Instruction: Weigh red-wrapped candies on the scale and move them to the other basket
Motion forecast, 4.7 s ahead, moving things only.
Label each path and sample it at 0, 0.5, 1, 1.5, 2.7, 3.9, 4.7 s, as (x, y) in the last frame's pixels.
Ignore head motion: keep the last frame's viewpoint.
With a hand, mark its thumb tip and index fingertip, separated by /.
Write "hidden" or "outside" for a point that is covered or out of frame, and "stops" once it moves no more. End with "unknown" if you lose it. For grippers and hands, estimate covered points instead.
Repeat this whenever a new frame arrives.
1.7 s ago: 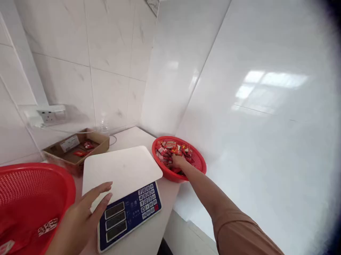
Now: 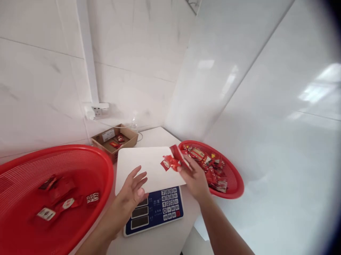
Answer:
large red packet with gold print: (170, 163) (128, 187) (131, 195) (120, 184) (142, 195) (131, 169) (136, 173)
small red packet with round white logo: (175, 162) (137, 176) (145, 180) (145, 170) (155, 183) stops
white packet with red characters: (180, 157) (147, 178) (150, 170) (155, 175) (162, 171) (160, 169) (162, 163)
left hand: (142, 184)/(140, 167) (124, 171)/(130, 165) (137, 178)/(138, 168) (119, 172)/(120, 169) (141, 180)/(144, 184) (143, 191)/(139, 175) (141, 192)/(144, 182)
right hand: (177, 166)/(177, 155) (150, 188)/(144, 174) (152, 180)/(152, 166) (151, 177)/(148, 168) (149, 190)/(149, 183) (163, 176)/(158, 168) (163, 180)/(157, 173)

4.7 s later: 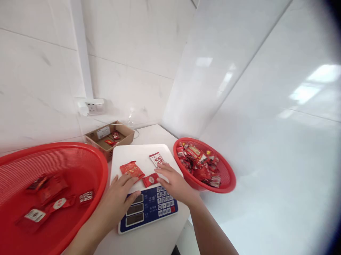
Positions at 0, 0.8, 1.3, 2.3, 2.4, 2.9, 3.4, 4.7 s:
red packet with white dots: hidden hidden hidden hidden hidden (178, 154) (145, 163) (145, 162)
small orange-red candy: hidden hidden hidden hidden hidden (182, 164) (159, 166) (152, 167)
left hand: (137, 189)/(140, 179) (137, 187)/(139, 175) (138, 189)/(141, 178) (138, 190)/(141, 178) (138, 190)/(142, 178) (139, 194)/(144, 181) (133, 185)/(136, 173) (133, 182)/(133, 174)
right hand: (159, 177)/(154, 170) (208, 164)/(204, 159) (205, 170)/(207, 169) (206, 169)/(208, 170) (211, 167)/(211, 168) (185, 159)/(181, 160) (159, 161)/(155, 159) unknown

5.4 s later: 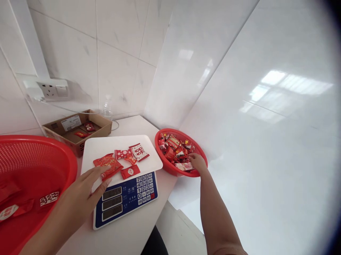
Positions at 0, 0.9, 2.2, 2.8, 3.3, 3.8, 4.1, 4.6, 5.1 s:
red and gold candy bar: hidden hidden (196, 156) (198, 155) (197, 155) (181, 162) (180, 165) stops
left hand: (108, 177)/(109, 168) (109, 177)/(112, 167) (105, 175)/(108, 165) (106, 176)/(109, 165) (107, 176)/(111, 166) (133, 179)/(135, 167) (139, 177)/(137, 164) (142, 173)/(138, 163) (147, 169)/(144, 158)
right hand: (190, 157)/(187, 156) (200, 152)/(201, 150) (197, 157)/(193, 153) (195, 156)/(196, 151) (198, 153)/(195, 153) (180, 162)/(180, 155) (178, 164)/(177, 158) stops

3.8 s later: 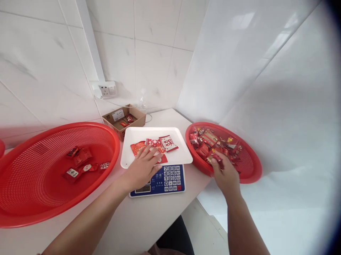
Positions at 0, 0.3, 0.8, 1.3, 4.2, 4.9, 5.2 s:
large red packet with gold print: (138, 149) (138, 149) (138, 149) (138, 149) (138, 149) (132, 150) (121, 154)
left hand: (160, 165)/(163, 155) (166, 165)/(165, 153) (169, 162)/(166, 152) (174, 159)/(172, 149) unknown

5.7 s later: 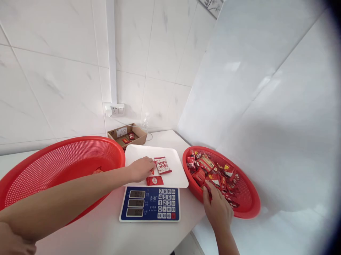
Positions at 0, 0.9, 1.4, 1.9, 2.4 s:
small orange-red candy: (151, 171) (125, 177) (106, 182) hidden hidden
left hand: (153, 175)/(153, 171) (151, 170)/(154, 162) (120, 162)/(124, 158) (159, 189)/(160, 188) (126, 170)/(128, 167)

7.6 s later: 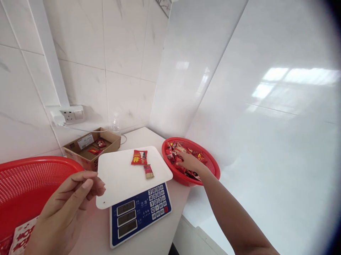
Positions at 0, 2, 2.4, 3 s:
dark red candy with white label: hidden (183, 148) (122, 174) (122, 174)
second dark red candy with white label: hidden (188, 146) (141, 156) (142, 172)
right hand: (177, 163)/(174, 153) (185, 146)/(185, 142) (138, 160)/(138, 157) (150, 165)/(141, 161)

